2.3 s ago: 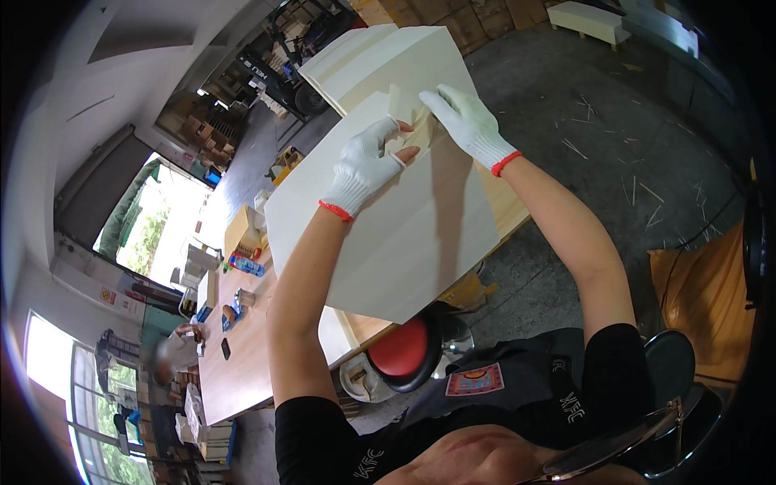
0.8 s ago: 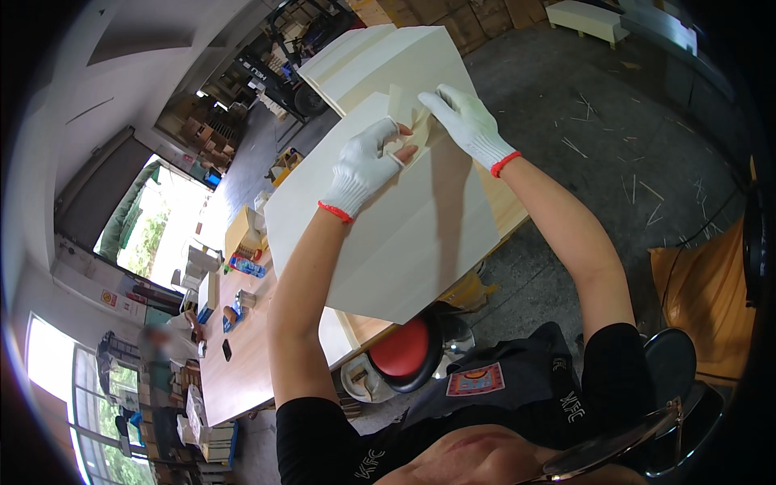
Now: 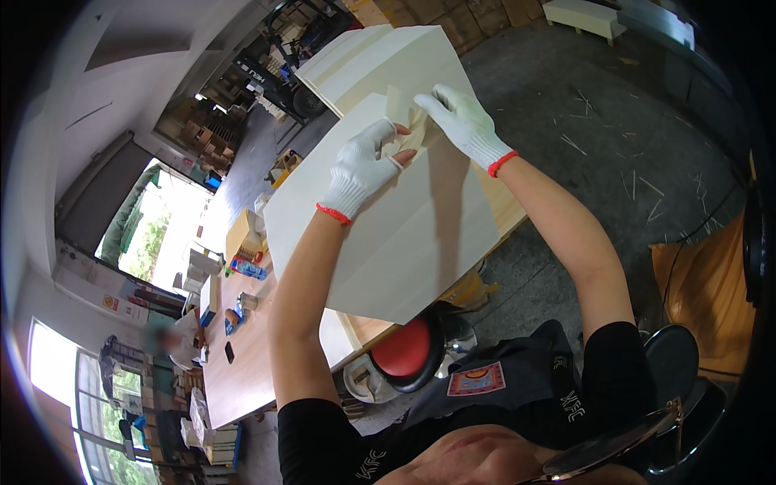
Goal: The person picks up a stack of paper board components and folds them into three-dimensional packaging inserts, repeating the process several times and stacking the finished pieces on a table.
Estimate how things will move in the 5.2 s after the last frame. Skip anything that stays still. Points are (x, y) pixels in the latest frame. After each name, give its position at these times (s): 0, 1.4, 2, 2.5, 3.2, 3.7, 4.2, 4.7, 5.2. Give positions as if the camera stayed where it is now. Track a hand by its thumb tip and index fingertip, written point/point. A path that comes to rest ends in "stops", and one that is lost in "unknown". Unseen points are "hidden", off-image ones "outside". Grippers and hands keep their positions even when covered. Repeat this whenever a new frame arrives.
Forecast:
batch of white paper sheets: (327, 165) (327, 167) (327, 164) (326, 165) (327, 165) (326, 169) (275, 218) (239, 269) (250, 293)
left hand: (405, 151)/(402, 135) (393, 146)/(403, 136) (406, 152)/(403, 133) (402, 149)/(403, 131) (407, 156)/(405, 135) (386, 164)/(378, 108) (206, 146)/(210, 144) (171, 298)/(172, 277) (204, 330)/(206, 312)
right hand: (419, 98)/(445, 115) (419, 120)/(440, 109) (422, 96)/(437, 111) (421, 97)/(436, 114) (422, 99)/(439, 114) (410, 193)/(401, 144) (409, 186)/(391, 143) (305, 293)/(287, 252) (296, 315)/(256, 279)

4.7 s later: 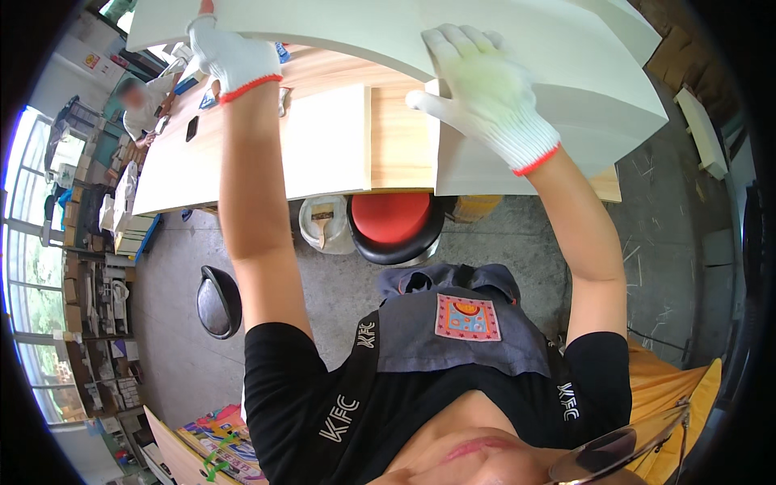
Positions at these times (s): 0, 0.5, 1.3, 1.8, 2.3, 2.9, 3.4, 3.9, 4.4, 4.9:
batch of white paper sheets: (303, 22) (284, 60) (330, 141) (333, 143) (335, 146) (336, 146) (336, 141) (345, 157) stops
batch of white paper sheets: (552, 46) (552, 46) (552, 46) (552, 46) (552, 46) (552, 46) (552, 46) (552, 46) (552, 46) (545, 17)
left hand: (200, 1)/outside (205, 74)/(219, 53) (287, 181)/(278, 169) (292, 202)/(290, 185) (291, 202)/(289, 186) (292, 202)/(290, 185) (291, 201)/(289, 186) (294, 140)/(298, 111) (574, 45)/(590, 34) (601, 64)/(612, 58)
right hand: (415, 92)/(434, 35) (391, 110)/(384, 29) (369, 153)/(383, 136) (372, 196)/(380, 183) (374, 195)/(374, 191) (381, 197)/(376, 196) (379, 196)/(376, 195) (405, 236)/(398, 216) (664, 94)/(667, 111) (651, 64)/(645, 79)

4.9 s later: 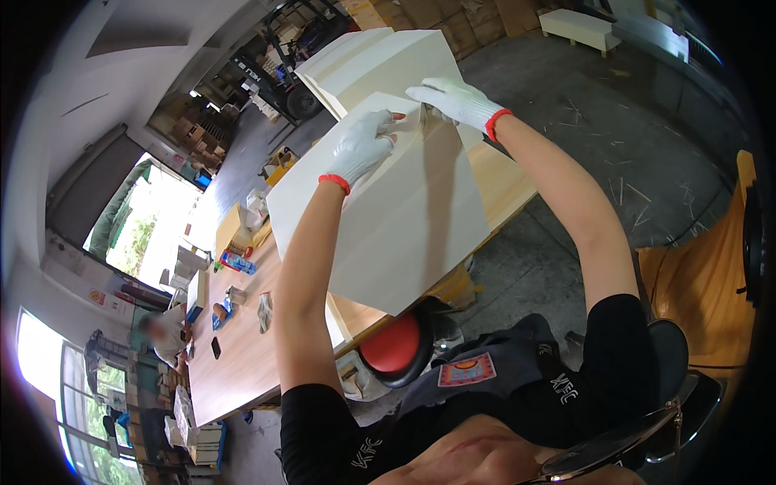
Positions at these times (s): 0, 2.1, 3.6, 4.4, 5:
left hand: (392, 137)/(400, 119) (407, 146)/(401, 131) (406, 137)/(403, 123) (390, 128)/(398, 111) (400, 140)/(401, 126)
right hand: (411, 93)/(429, 102) (425, 93)/(447, 112) (423, 95)/(445, 113) (431, 123)/(451, 122) (425, 94)/(436, 108)

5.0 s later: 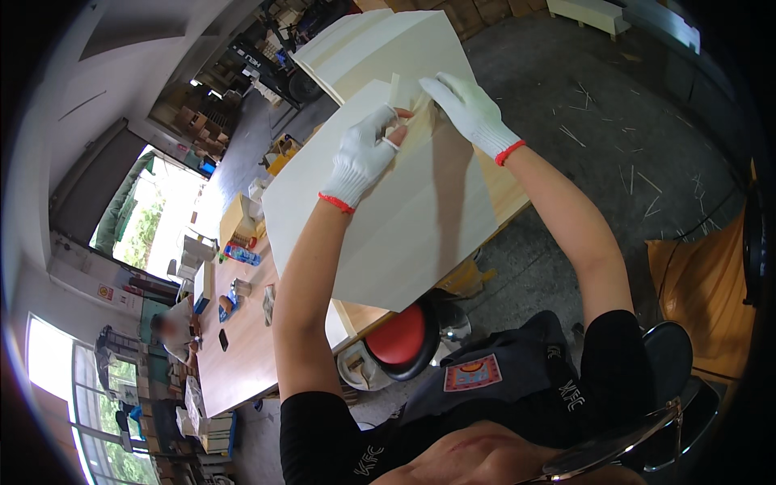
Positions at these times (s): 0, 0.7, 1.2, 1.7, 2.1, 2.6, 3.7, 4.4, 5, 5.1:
right hand: (428, 83)/(441, 97) (426, 85)/(444, 102) (429, 82)/(445, 99) (426, 85)/(444, 101) (427, 84)/(445, 103) (426, 85)/(449, 103) (423, 87)/(445, 103) (426, 90)/(449, 104) (433, 111)/(455, 103) (427, 106)/(443, 96)

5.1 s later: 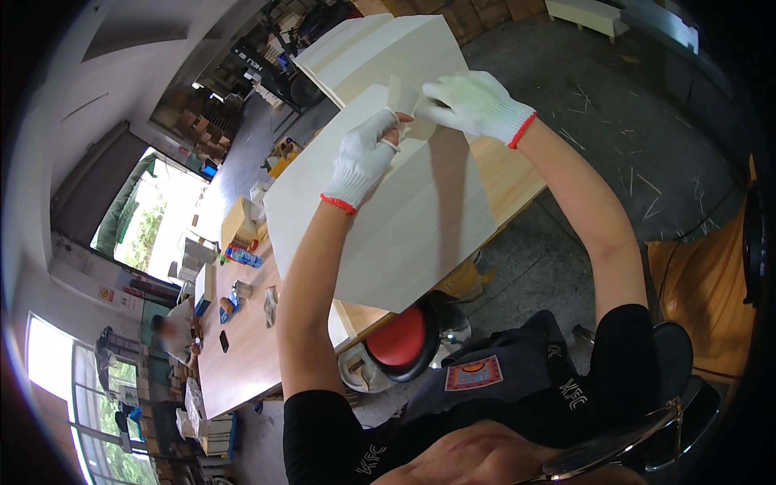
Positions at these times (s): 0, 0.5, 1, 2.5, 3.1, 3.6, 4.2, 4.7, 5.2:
batch of white paper sheets: (331, 156) (332, 154) (333, 155) (334, 154) (337, 153) (329, 164) (239, 234) (223, 287) (220, 320)
left hand: (392, 133)/(404, 120) (407, 141)/(402, 120) (397, 133)/(403, 119) (401, 137)/(405, 121) (412, 147)/(409, 128) (389, 160)/(375, 108) (153, 188)/(158, 175) (178, 291)/(178, 272) (193, 327)/(189, 311)
right hand: (425, 109)/(441, 100) (426, 89)/(441, 105) (419, 93)/(442, 110) (422, 91)/(444, 110) (425, 92)/(447, 108) (411, 187)/(405, 139) (412, 178)/(397, 138) (309, 283)/(285, 245) (287, 313)/(252, 279)

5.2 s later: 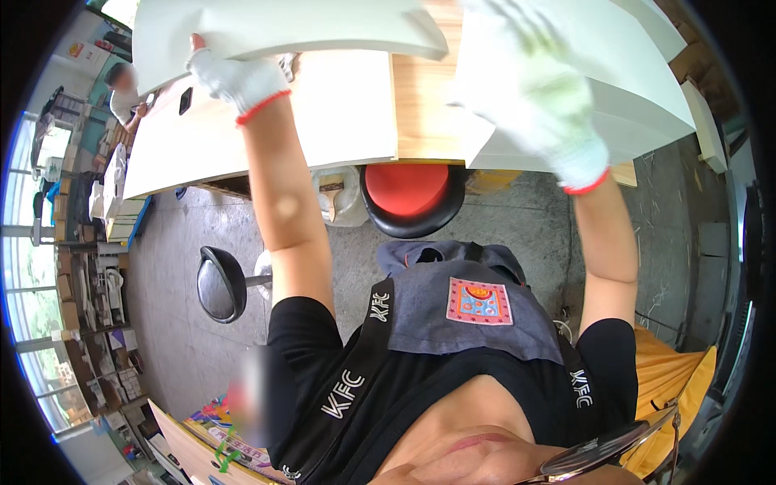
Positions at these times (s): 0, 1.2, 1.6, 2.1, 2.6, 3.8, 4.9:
batch of white paper sheets: (285, 27) (342, 106) (346, 109) (346, 109) (349, 109) (406, 134) (406, 134)
left hand: (204, 33)/(211, 7) (301, 174)/(297, 148) (302, 173)/(300, 155) (300, 173)/(299, 154) (303, 171)/(302, 159) (635, 52)/(643, 50) (652, 94)/(656, 69)
right hand: (451, 84)/(463, 4) (381, 161)/(385, 136) (387, 165)/(388, 150) (391, 166)/(389, 158) (391, 165)/(390, 153) (687, 105)/(683, 123) (694, 95)/(678, 101)

